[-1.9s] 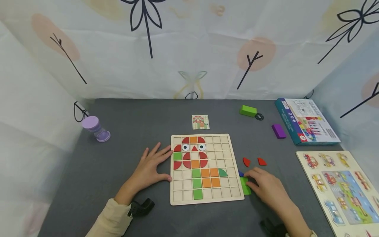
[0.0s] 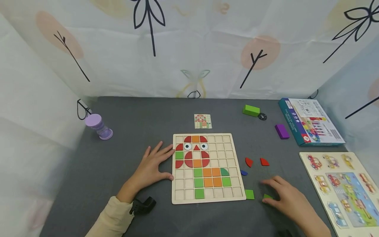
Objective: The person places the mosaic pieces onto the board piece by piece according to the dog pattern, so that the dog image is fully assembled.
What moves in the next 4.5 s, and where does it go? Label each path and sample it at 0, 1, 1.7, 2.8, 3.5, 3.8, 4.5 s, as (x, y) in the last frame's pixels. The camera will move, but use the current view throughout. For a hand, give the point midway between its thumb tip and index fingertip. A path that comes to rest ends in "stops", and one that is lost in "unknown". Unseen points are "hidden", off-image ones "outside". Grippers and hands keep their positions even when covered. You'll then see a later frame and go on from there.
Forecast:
green square tile: (268, 197) (231, 192) stops
red quarter-circle tile: (264, 162) (264, 162) (264, 162) (245, 151) (212, 145) stops
right hand: (257, 194) (223, 196) (222, 196) (239, 153) (206, 148) (205, 148) (240, 157)

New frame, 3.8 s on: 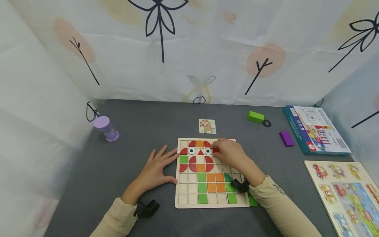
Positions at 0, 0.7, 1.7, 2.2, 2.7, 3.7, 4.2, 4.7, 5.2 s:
green square tile: (253, 201) (253, 201) (254, 200) (225, 160) (217, 159) stops
red quarter-circle tile: (253, 168) (253, 168) (253, 168) hidden hidden (246, 166) (219, 166) stops
right hand: (209, 152) (245, 162) (250, 202) (221, 164) (215, 161) (243, 169) (217, 169) (217, 170) (245, 179)

